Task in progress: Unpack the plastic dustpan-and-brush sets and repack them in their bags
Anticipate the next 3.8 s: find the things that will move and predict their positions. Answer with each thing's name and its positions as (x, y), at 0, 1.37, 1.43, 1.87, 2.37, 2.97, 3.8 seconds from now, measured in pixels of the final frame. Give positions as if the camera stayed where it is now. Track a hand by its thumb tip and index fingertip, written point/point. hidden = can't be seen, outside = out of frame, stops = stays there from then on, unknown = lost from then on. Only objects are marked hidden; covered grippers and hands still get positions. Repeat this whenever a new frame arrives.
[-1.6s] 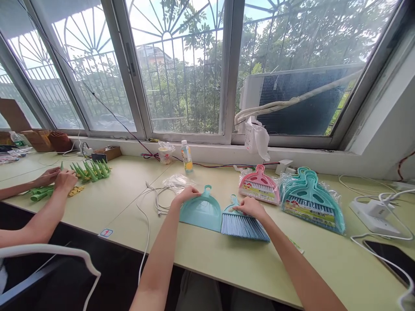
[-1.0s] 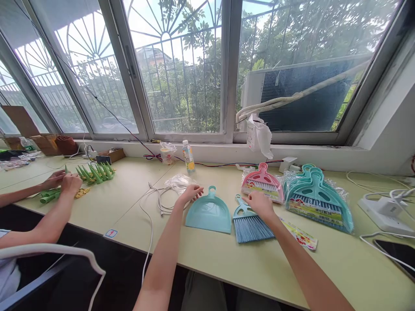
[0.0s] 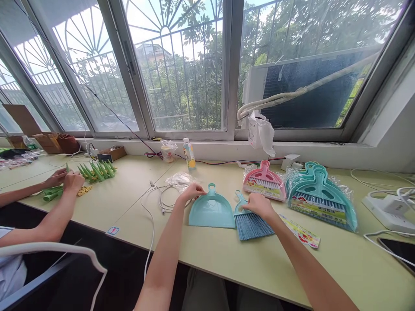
small teal dustpan: (211, 211) (235, 223) (235, 224) (234, 223) (236, 210) (215, 178) (231, 195)
teal brush with blue bristles: (250, 221) (240, 225) (240, 225) (239, 225) (237, 212) (217, 180) (232, 196)
colorful label card: (301, 232) (301, 232) (301, 232) (301, 232) (301, 232) (283, 222) (242, 208)
left hand: (209, 194)/(203, 197) (223, 199)/(230, 197) stops
right hand: (246, 206)/(250, 207) (233, 209)/(237, 210) (233, 209)/(237, 210) (232, 208)/(236, 209) (236, 194)/(239, 196) (279, 220)/(268, 209) (243, 189)/(244, 191)

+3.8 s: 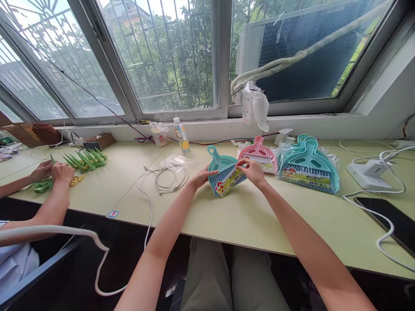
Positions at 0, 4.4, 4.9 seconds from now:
small teal dustpan: (224, 172) (214, 167) (214, 165)
teal brush with blue bristles: (225, 173) (215, 167) (215, 165)
colorful label card: (231, 180) (218, 174) (217, 170)
left hand: (220, 172)/(221, 166) (213, 175)/(211, 162) (211, 173)/(209, 161)

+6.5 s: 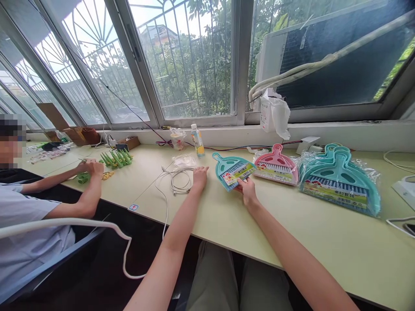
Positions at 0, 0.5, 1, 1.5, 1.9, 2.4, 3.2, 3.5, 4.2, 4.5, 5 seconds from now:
clear plastic bag: (184, 162) (178, 160) (196, 165) (206, 171) (200, 171) (212, 160) (217, 155) (224, 158) (224, 157) (228, 159) (232, 160)
left hand: (207, 173)/(210, 168) (193, 168)/(192, 166) (209, 168)/(212, 169) (211, 175)/(207, 169) (198, 168)/(202, 165) (210, 164)/(210, 158) (212, 163)/(214, 160) (216, 167)/(221, 171) (216, 165)/(222, 167) (223, 168)/(227, 170) (232, 175)/(227, 167)

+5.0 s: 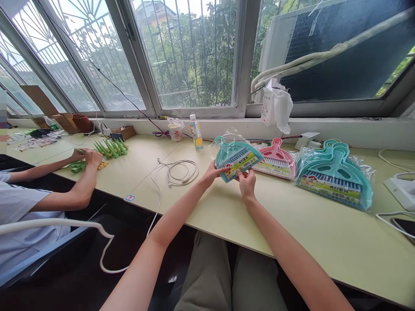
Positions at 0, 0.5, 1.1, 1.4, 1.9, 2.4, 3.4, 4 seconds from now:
small teal dustpan: (236, 158) (239, 158) (223, 169) (221, 170) (220, 171) (224, 168) (246, 157) (236, 157)
teal brush with blue bristles: (237, 157) (240, 158) (227, 166) (224, 166) (223, 170) (228, 165) (247, 156) (237, 157)
colorful label card: (241, 163) (244, 164) (230, 172) (228, 173) (225, 174) (231, 171) (249, 164) (240, 164)
clear plastic bag: (234, 151) (238, 152) (221, 167) (219, 168) (218, 169) (222, 165) (245, 154) (236, 154)
left hand: (230, 168)/(225, 160) (230, 166)/(214, 147) (226, 168)/(231, 164) (225, 168)/(229, 162) (225, 166)/(226, 159) (226, 168)/(231, 161) (229, 161)/(233, 163) (228, 161)/(225, 154)
right hand: (237, 168)/(241, 164) (239, 167)/(243, 165) (227, 175)/(229, 172) (225, 177)/(226, 173) (225, 178)/(226, 174) (227, 174)/(230, 171) (244, 164)/(250, 163) (237, 167)/(241, 164)

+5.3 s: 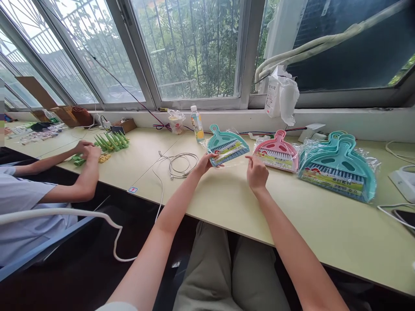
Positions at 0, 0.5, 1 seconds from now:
small teal dustpan: (226, 146) (231, 158) (233, 158)
teal brush with blue bristles: (227, 146) (231, 158) (234, 157)
colorful label card: (230, 153) (232, 166) (233, 166)
clear plastic bag: (226, 145) (231, 157) (233, 156)
left hand: (218, 156)/(221, 152) (221, 164)/(222, 164) (221, 156)/(226, 161)

